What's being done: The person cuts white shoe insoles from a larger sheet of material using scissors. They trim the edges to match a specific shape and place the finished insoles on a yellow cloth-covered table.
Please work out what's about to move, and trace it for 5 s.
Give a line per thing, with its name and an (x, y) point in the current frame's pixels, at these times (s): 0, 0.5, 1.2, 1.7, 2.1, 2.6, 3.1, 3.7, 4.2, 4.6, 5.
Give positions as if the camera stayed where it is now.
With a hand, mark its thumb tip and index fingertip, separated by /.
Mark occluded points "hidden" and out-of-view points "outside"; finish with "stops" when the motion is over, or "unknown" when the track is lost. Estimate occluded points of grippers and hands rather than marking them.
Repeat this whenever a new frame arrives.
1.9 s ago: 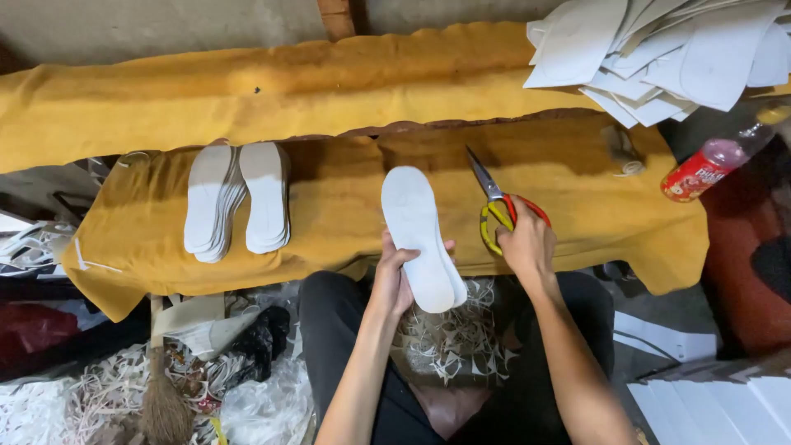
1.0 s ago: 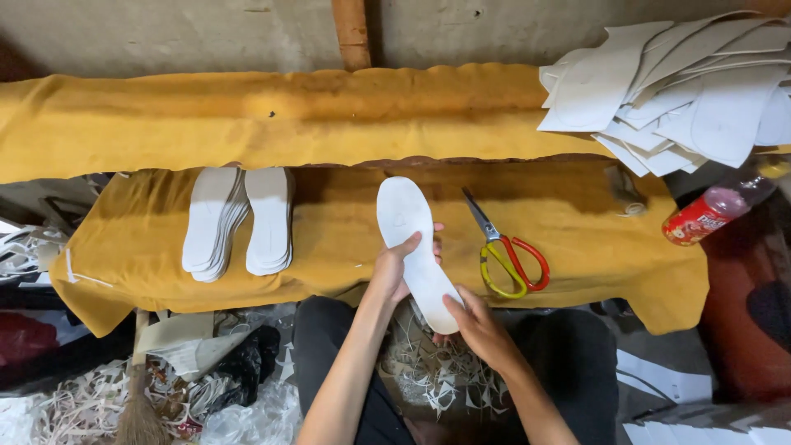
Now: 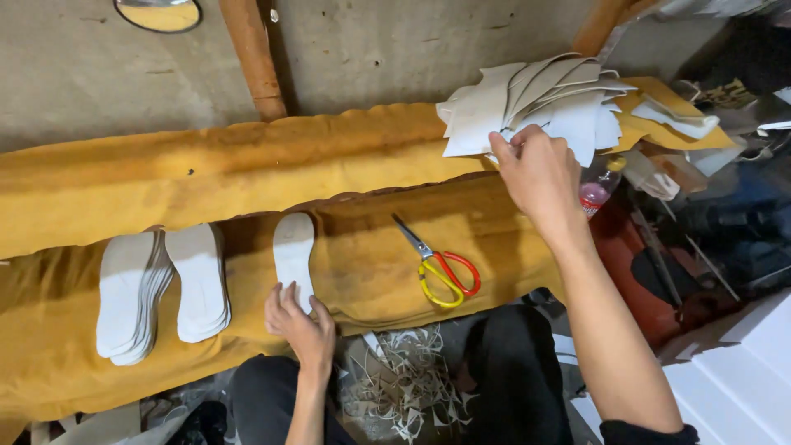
scissors with red and yellow handles: (429, 256) (429, 256) (429, 256) (429, 256) (428, 257) (439, 277) (498, 382) outside outside stops
white insole sheet: (480, 114) (450, 113) (400, 378) (427, 362) (379, 339) (376, 345) (408, 404) outside (407, 440) stops
left hand: (313, 301)/(296, 287) (523, 398)/(498, 332) outside/(395, 432) (412, 368)/(408, 365) (365, 324)/(346, 294) (361, 326)/(349, 303) (388, 380)/(385, 350) (411, 406)/(412, 406) (393, 415)/(392, 410) (404, 412)/(391, 399) (407, 411)/(393, 396)
right hand: (495, 139)/(515, 162) (450, 154)/(450, 161) (480, 351)/(476, 331) (450, 298)/(436, 291) (441, 277)/(444, 255) (458, 313)/(451, 279) (488, 395)/(476, 387) outside/(447, 423) outside outside outside

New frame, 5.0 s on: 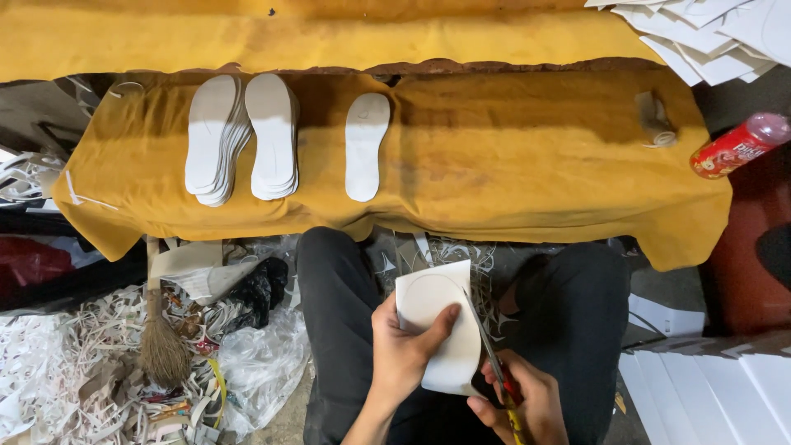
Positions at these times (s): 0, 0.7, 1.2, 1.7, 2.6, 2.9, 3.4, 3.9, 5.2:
scissors with red and yellow handles: (498, 373) (497, 374) (501, 373) (508, 365) (515, 368) (518, 368) (524, 363) (508, 352) (503, 354)
white insole sheet: (445, 334) (445, 337) (452, 344) (452, 337) (441, 350) (440, 354) (411, 351) (427, 315) (407, 308)
left hand: (455, 308)/(444, 291) (447, 305)/(448, 314) (466, 322)/(451, 341) (467, 304)/(445, 325) (477, 323)/(428, 330) (481, 332)/(430, 328) (359, 306)/(389, 322) (469, 330)/(463, 310) (472, 308)/(476, 328)
right hand: (469, 396)/(485, 379) (468, 397)/(487, 380) (468, 399)/(490, 374) (475, 389)/(497, 370) (485, 394)/(512, 375) (484, 394)/(513, 369) (489, 381)/(513, 365) (473, 369)/(493, 350) (471, 385)/(488, 358)

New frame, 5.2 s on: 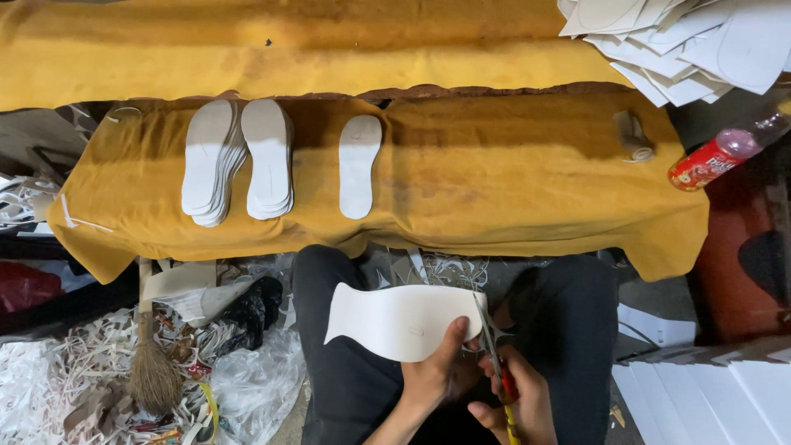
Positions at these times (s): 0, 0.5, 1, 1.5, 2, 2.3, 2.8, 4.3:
scissors with red and yellow handles: (496, 365) (497, 370) (500, 372) (502, 373) (507, 377) stops
white insole sheet: (402, 321) (401, 310) (400, 309) (408, 310) (402, 305) (410, 304) (412, 298) (424, 312)
left hand: (464, 319)/(469, 340) (442, 317)/(438, 306) (451, 323)/(448, 313) (455, 325)/(449, 311) (453, 328)/(449, 314) (441, 316)/(438, 302) (449, 321)/(445, 306) (441, 322)/(432, 303)
right hand: (466, 397)/(483, 370) (466, 399)/(491, 380) (474, 401)/(491, 378) (475, 409)/(491, 377) (478, 410)/(505, 385) (479, 414)/(503, 387) (478, 411)/(500, 389) (485, 393)/(483, 391)

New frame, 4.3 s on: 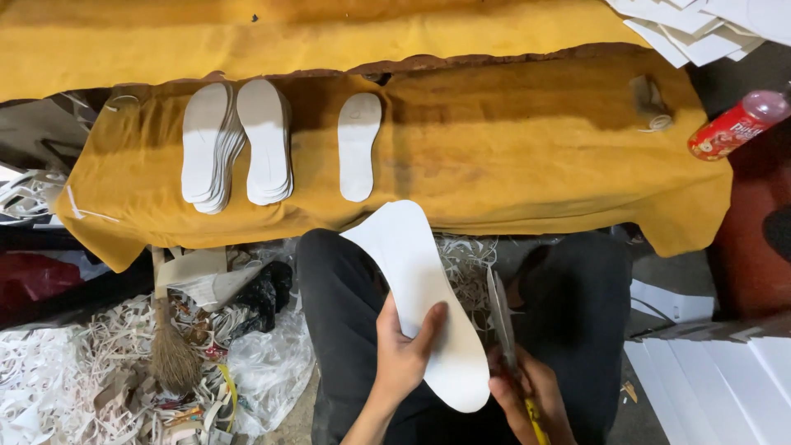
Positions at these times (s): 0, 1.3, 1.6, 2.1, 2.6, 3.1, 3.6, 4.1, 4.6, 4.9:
scissors with red and yellow handles: (514, 365) (501, 383) (498, 384) (490, 384) (495, 384) (499, 385) (503, 382) stops
white insole sheet: (424, 297) (427, 303) (427, 306) (431, 315) (436, 318) (442, 318) (447, 320) (453, 326) stops
left hand: (441, 306)/(432, 287) (450, 316)/(424, 276) (450, 316)/(426, 275) (452, 328)/(435, 278) (458, 328)/(435, 281) (450, 316)/(449, 338) (456, 321)/(458, 336) (466, 329)/(462, 349) (465, 327)/(466, 343) (466, 325)/(468, 340)
right hand: (488, 377)/(486, 374) (478, 417)/(497, 401) (468, 428)/(488, 394) (486, 379)/(476, 394) (502, 418)/(487, 399) (496, 387)/(502, 399) (496, 394)/(496, 401) (500, 375)/(502, 394) (496, 386)/(493, 394) (495, 395)/(500, 399)

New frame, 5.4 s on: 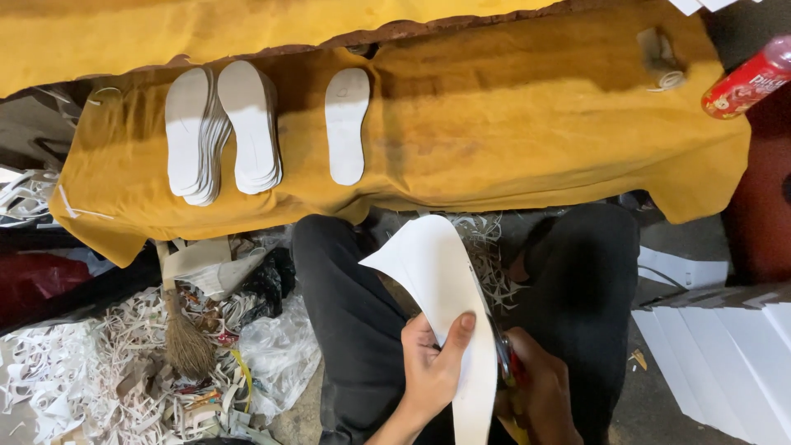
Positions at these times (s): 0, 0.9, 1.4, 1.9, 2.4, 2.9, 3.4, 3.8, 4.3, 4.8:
scissors with red and yellow handles: (504, 356) (507, 356) (509, 354) (546, 323) (520, 346) (540, 309) (496, 348) (485, 360) stops
white insole sheet: (454, 314) (459, 314) (464, 318) (466, 319) (459, 356) (415, 321) (387, 324) (397, 316) stops
left hand: (469, 316)/(465, 338) (469, 315)/(474, 323) (476, 319)/(482, 328) (475, 328)/(469, 350) (471, 328)/(475, 320) (439, 363)/(449, 336) (446, 316)/(434, 300) (461, 314)/(463, 335) (456, 311)/(452, 330) (454, 311)/(453, 336)
right hand: (505, 389)/(505, 376) (504, 384)/(504, 375) (506, 359)/(510, 367) (529, 332)/(514, 328) (500, 357)/(492, 353) (507, 304)/(508, 304) (464, 363)/(468, 349) (467, 392)/(456, 338) (468, 398)/(458, 359) (474, 406)/(460, 353)

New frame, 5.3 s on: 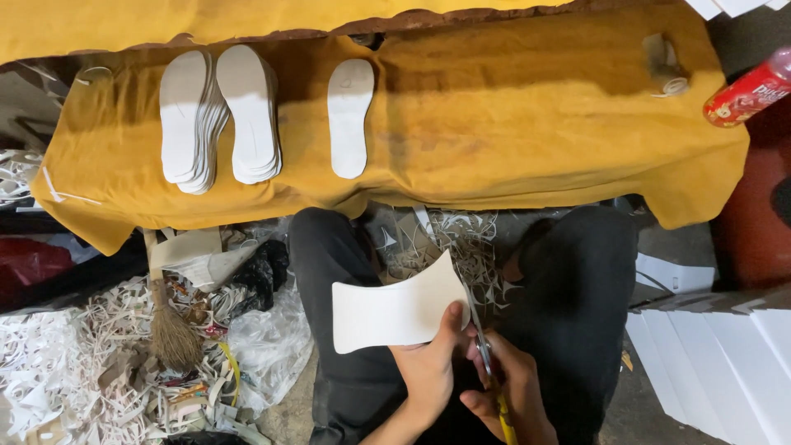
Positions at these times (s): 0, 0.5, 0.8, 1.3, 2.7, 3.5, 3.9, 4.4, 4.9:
scissors with red and yellow handles: (486, 356) (490, 359) (492, 357) (501, 353) (508, 355) (495, 358) (496, 358) (494, 361) (492, 365)
white insole sheet: (400, 311) (400, 306) (399, 302) (406, 299) (409, 282) (396, 275) (407, 275) (416, 271) (418, 277)
left hand: (459, 304)/(460, 328) (459, 306)/(458, 324) (459, 305)/(465, 325) (472, 315)/(469, 340) (446, 309)/(446, 309) (427, 300)/(438, 318) (439, 300)/(440, 333) (429, 298)/(445, 310) (441, 299)/(440, 335)
right hand: (470, 397)/(462, 348) (471, 398)/(469, 344) (469, 396)/(479, 361) (476, 400)/(489, 361) (478, 401)/(515, 372) (466, 396)/(492, 371) (468, 396)/(490, 368) (462, 389)/(491, 374) (460, 393)/(483, 379)

